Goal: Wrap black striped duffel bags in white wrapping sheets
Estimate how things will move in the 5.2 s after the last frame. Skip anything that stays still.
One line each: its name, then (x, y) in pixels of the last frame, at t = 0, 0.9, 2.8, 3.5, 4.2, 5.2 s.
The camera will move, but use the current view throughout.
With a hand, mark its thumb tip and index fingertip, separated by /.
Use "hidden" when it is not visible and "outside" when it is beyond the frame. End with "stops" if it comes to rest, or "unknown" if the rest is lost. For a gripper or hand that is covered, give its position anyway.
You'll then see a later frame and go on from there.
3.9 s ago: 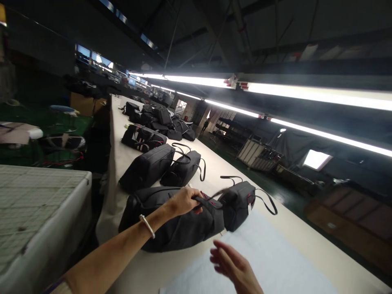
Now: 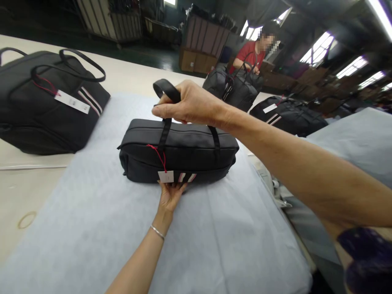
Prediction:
black striped duffel bag: (178, 153) (144, 174) (157, 158) (168, 158) (143, 154) (157, 159)
left hand: (160, 176)/(166, 172) (126, 190)/(138, 191) unknown
right hand: (153, 112)/(165, 118) (115, 135)/(145, 143) (220, 156)/(212, 154) (218, 164)/(216, 160) (176, 153)/(169, 131) (224, 143)/(225, 139)

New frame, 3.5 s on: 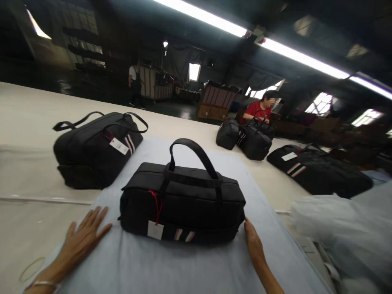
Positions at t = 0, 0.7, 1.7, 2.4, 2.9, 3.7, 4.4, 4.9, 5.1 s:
black striped duffel bag: (183, 206) (175, 209) (174, 208) (175, 209) (182, 213) (183, 209) (185, 210) (181, 210) (181, 210)
white wrapping sheet: (181, 257) (181, 257) (181, 257) (181, 257) (181, 257) (181, 257) outside outside outside
left hand: (99, 227)/(102, 213) (172, 159)/(179, 153) (172, 164)/(161, 169) (169, 169)/(155, 172) (169, 175)/(173, 165) (195, 194)/(184, 177) (195, 196)/(186, 179) unknown
right hand: (242, 223)/(238, 216) (208, 213)/(205, 191) (250, 199)/(248, 193) (243, 209)/(236, 208) (251, 196)/(252, 185) outside outside outside outside

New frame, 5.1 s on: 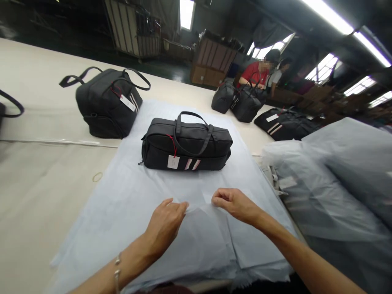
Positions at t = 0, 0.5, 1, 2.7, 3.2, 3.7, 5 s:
black striped duffel bag: (187, 146) (187, 146) (187, 146) (182, 139) (183, 146) (183, 153) (188, 151)
white wrapping sheet: (190, 184) (193, 185) (175, 182) (180, 156) (184, 165) (179, 172) (187, 172)
left hand: (182, 220)/(190, 211) (169, 206)/(181, 197) (99, 144)/(103, 145) (151, 112)/(152, 115) unknown
right hand: (214, 202)/(213, 204) (235, 195)/(221, 193) (226, 154)/(223, 159) (208, 135)/(205, 129) (214, 141)/(205, 131) (214, 150)/(207, 141) unknown

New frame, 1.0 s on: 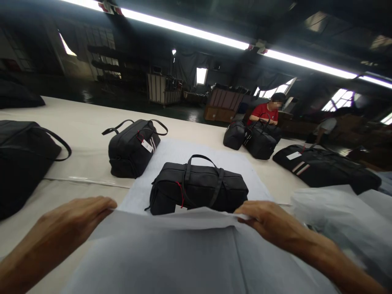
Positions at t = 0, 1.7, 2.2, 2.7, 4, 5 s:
black striped duffel bag: (199, 190) (192, 184) (192, 193) (192, 203) (197, 203) (197, 203)
white wrapping sheet: (181, 245) (190, 202) (193, 215) (188, 225) (195, 229) (188, 221)
left hand: (112, 200)/(115, 198) (165, 158)/(165, 158) unknown
right hand: (240, 217)/(237, 222) (219, 182)/(217, 172) (227, 190)/(217, 175) (227, 203)/(219, 187) unknown

